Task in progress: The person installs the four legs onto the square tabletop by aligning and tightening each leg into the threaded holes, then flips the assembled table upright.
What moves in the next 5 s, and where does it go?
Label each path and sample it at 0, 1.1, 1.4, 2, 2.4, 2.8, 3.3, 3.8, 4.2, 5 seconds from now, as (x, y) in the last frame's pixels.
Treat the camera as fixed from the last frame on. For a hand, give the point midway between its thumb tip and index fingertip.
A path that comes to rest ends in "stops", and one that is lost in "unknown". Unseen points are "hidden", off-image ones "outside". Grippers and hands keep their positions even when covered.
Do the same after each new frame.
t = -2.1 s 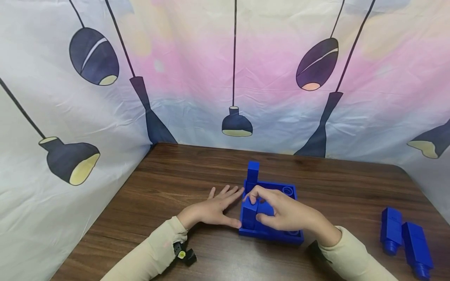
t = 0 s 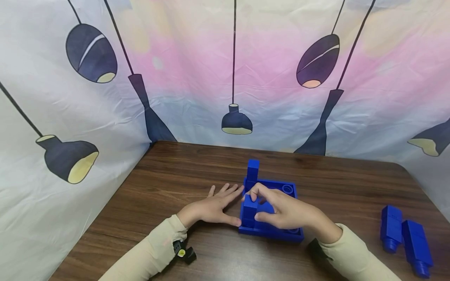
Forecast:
blue square tabletop: (271, 210) (275, 221) (275, 221) (269, 208) stops
blue table leg: (391, 228) (391, 228) (391, 228) (391, 228) (391, 228) (391, 228) (391, 228) (391, 228) (391, 228) (374, 233)
right hand: (250, 210) (240, 211) (239, 211) (240, 205) (239, 200) (246, 199) (343, 193) (379, 193) (375, 203) (362, 213)

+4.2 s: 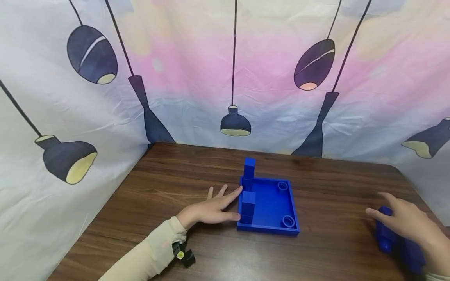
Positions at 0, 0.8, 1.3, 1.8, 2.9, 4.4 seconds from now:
blue table leg: (385, 229) (371, 229) (361, 224) (346, 203) (324, 177) (288, 171)
right hand: (371, 203) (358, 213) (351, 207) (340, 191) (320, 163) (283, 162)

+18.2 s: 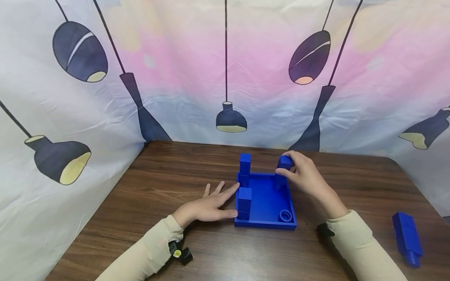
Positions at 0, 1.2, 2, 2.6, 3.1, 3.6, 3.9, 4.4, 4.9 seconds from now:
blue table leg: (407, 238) (407, 238) (407, 238) (407, 238) (400, 237) (394, 237) (374, 226) (348, 213) (330, 200)
right hand: (275, 165) (302, 165) (357, 182) (381, 208) unknown

